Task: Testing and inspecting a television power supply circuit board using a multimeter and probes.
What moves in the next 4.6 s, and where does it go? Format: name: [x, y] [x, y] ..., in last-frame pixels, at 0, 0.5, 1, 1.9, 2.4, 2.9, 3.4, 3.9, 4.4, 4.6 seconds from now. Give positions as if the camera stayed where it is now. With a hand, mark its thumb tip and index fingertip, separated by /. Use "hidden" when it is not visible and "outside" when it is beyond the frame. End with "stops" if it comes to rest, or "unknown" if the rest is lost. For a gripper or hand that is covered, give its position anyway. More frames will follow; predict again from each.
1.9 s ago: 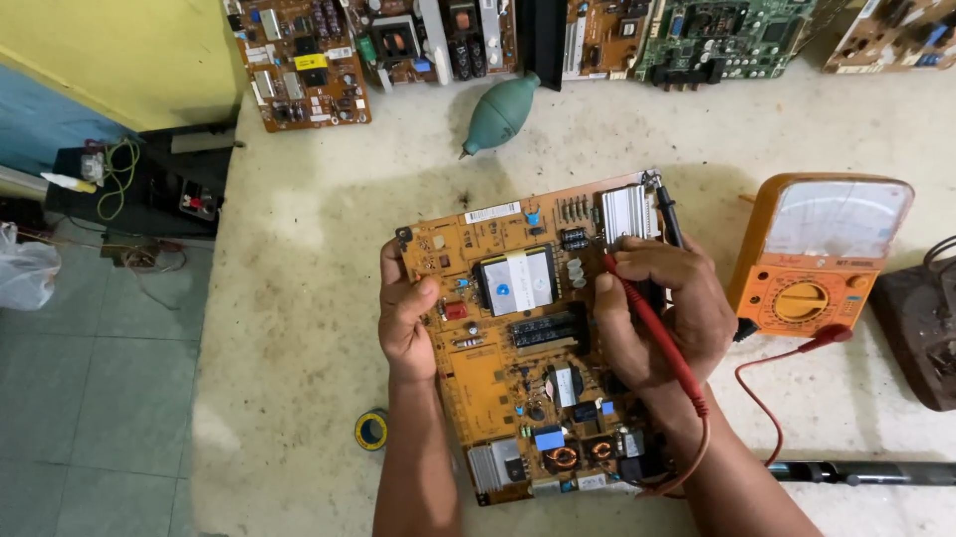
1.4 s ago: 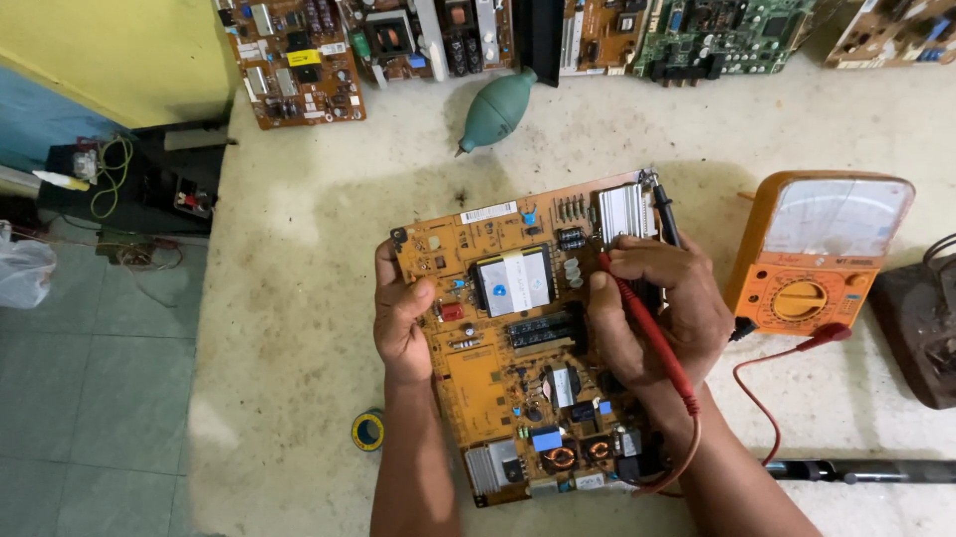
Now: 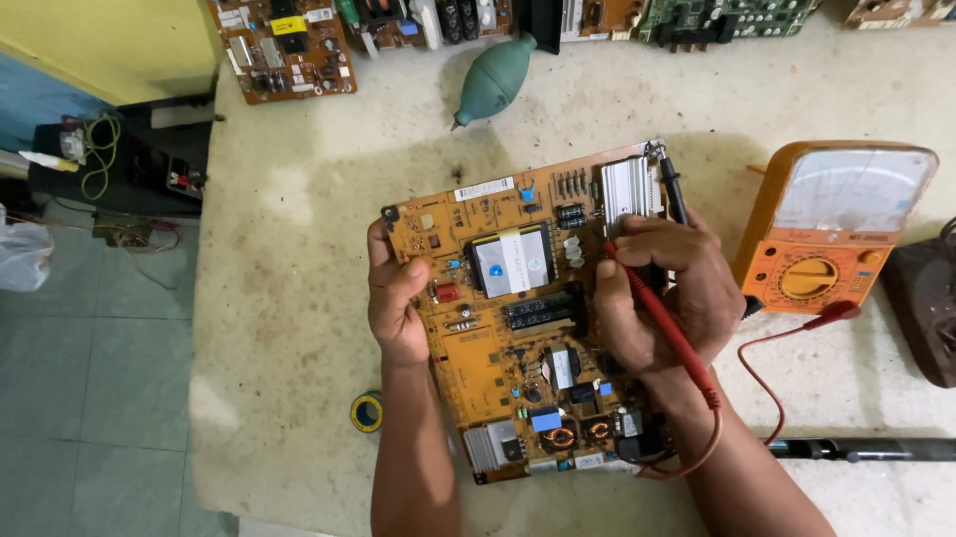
red multimeter probe: [663, 319] [662, 318] [660, 323] [662, 322] [639, 340] [628, 327] [651, 336] [649, 361] [637, 339] [628, 332]
right hand: [606, 257]/[623, 263] [602, 257]/[618, 261] [603, 262]/[617, 265] [599, 259]/[617, 265] [578, 282]/[591, 287] [571, 277]/[588, 274] [588, 273]/[610, 278] [587, 305]/[615, 315] [595, 303]/[599, 298] [588, 299]/[594, 294]

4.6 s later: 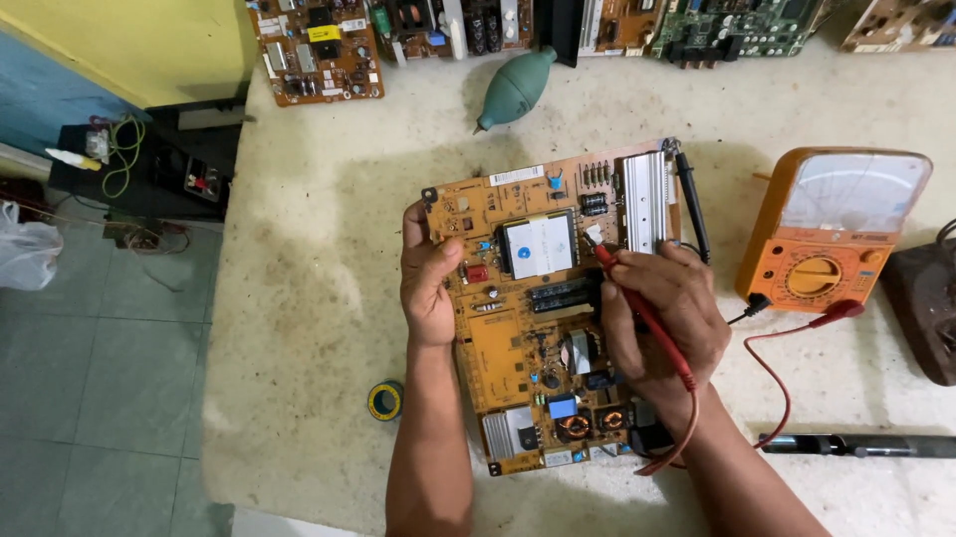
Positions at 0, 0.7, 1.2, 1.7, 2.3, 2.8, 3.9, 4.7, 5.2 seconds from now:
red multimeter probe: [647, 313] [646, 314] [647, 317] [648, 317] [652, 324] [651, 322] [653, 327] stops
right hand: [609, 283]/[614, 278] [605, 283]/[613, 277] [609, 283]/[616, 278] [608, 283]/[616, 277] [609, 288]/[620, 285] [610, 287]/[618, 284] [613, 291]/[622, 291] stops

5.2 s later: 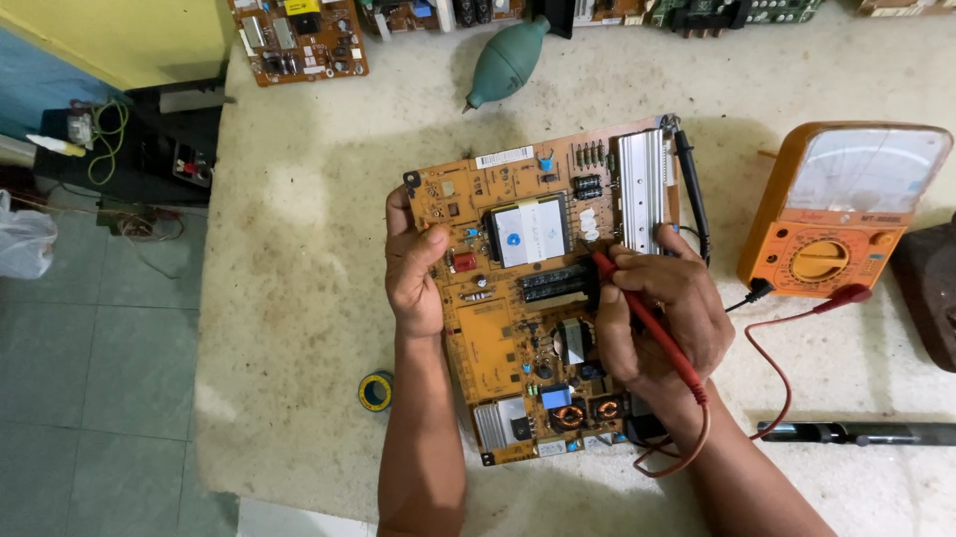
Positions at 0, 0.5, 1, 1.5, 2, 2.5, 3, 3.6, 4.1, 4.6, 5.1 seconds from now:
red multimeter probe: [651, 324] [650, 320] [659, 329] [658, 326] [667, 333] [662, 329] [661, 331] [655, 331] [751, 375] [694, 355] [682, 353]
right hand: [607, 283]/[615, 283] [608, 281]/[615, 285] [611, 286]/[619, 289] [611, 283]/[620, 286] [613, 290]/[623, 292] [614, 288]/[624, 291] [622, 290]/[632, 293] [621, 290]/[623, 289] [702, 320]/[727, 325] [634, 316]/[656, 316] [629, 309]/[645, 315]

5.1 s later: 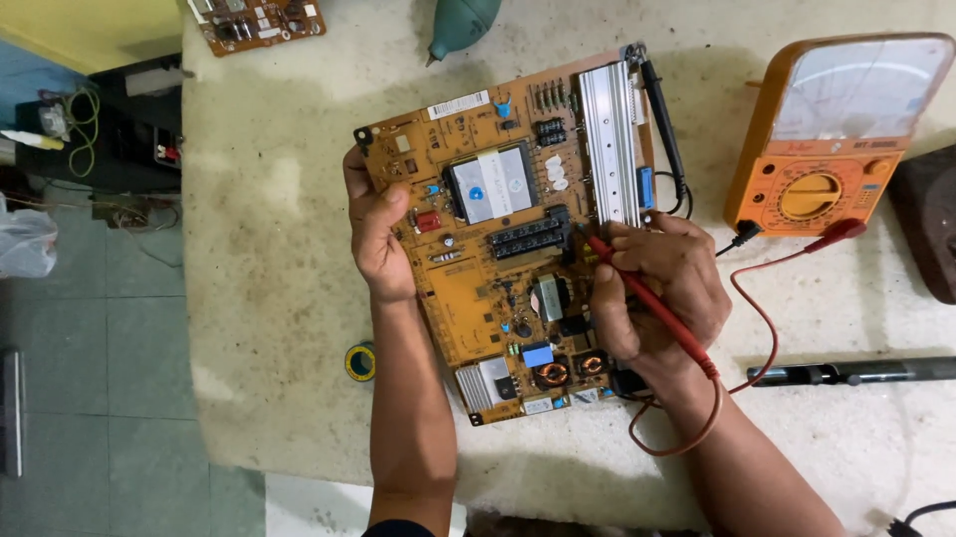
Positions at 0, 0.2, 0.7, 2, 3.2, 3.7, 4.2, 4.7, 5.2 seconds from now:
red multimeter probe: [654, 304] [650, 302] [656, 307] [896, 299] [790, 324] [724, 320] [717, 318] [715, 316] [726, 322]
right hand: [598, 263]/[615, 268] [596, 261]/[611, 267] [599, 264]/[612, 268] [891, 285]/[890, 268] [738, 295]/[760, 289] [672, 282]/[682, 284] [669, 283]/[678, 285] [666, 281]/[675, 283] [675, 287]/[685, 286]

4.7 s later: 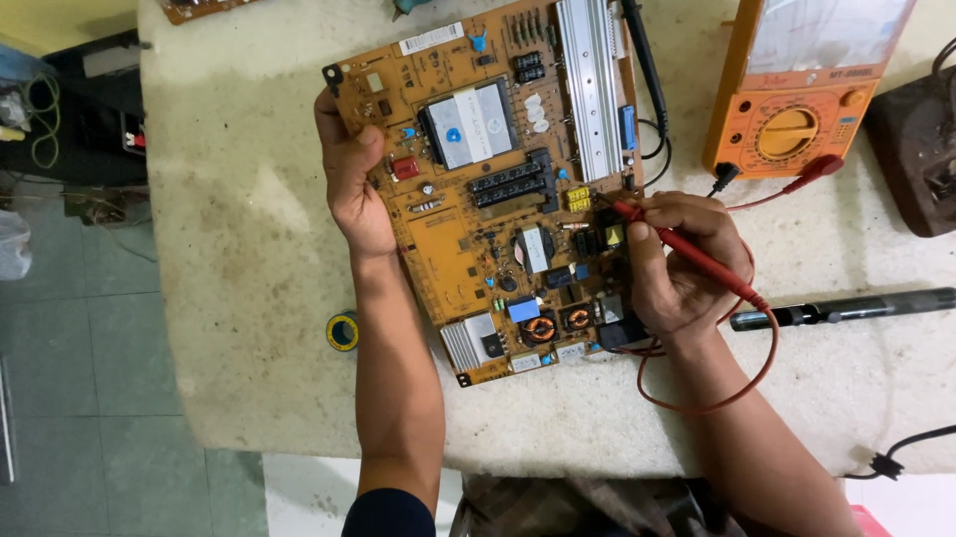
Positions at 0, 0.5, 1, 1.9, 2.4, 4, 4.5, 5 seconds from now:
orange TV power supply circuit board: [500, 179] [499, 181] [480, 199] [498, 213] [515, 227] hidden [496, 197] [494, 199]
red multimeter probe: [693, 254] [705, 259] [853, 231] [830, 230] [806, 189] [774, 187] [803, 238] [735, 266]
left hand: [374, 136]/[360, 89] [371, 136]/[355, 90] [344, 142]/[291, 99] [369, 138]/[353, 94] [370, 142]/[365, 103] unknown
right hand: [644, 222]/[653, 223] [653, 228]/[663, 226] [841, 216]/[849, 220] [814, 209]/[819, 222] [828, 213]/[811, 191] [800, 221]/[788, 199] [763, 221]/[781, 217] [682, 238]/[701, 234]

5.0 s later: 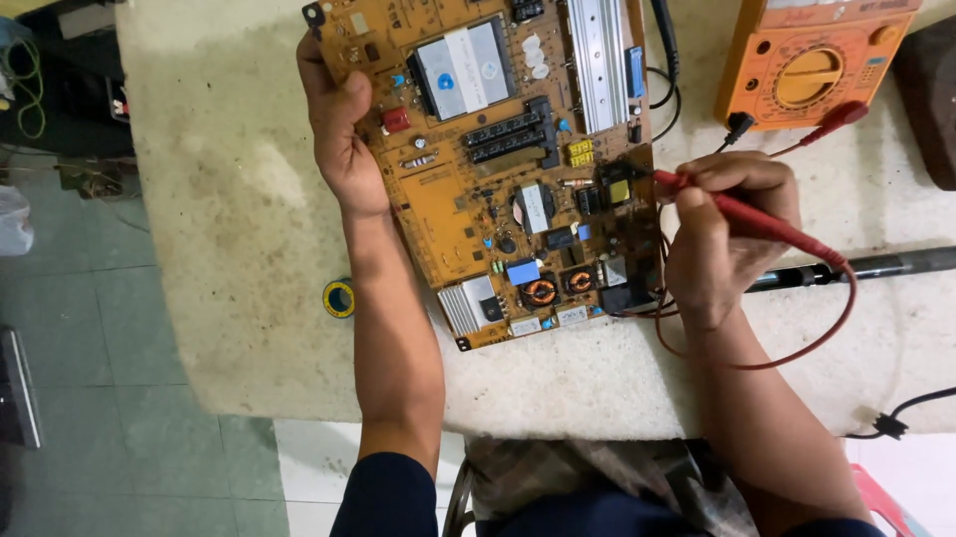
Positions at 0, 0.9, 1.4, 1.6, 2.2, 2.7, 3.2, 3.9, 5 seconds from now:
red multimeter probe: [750, 218] [701, 209] [707, 211] [705, 210] [765, 211] [751, 199] [750, 196] [740, 207] [725, 211]
right hand: [693, 189]/[714, 184] [650, 180]/[664, 176] [656, 182]/[666, 178] [653, 181]/[664, 179] [705, 183]/[724, 177] [692, 176]/[711, 170] [690, 172]/[709, 169] [679, 174]/[697, 174] [667, 178]/[681, 179]

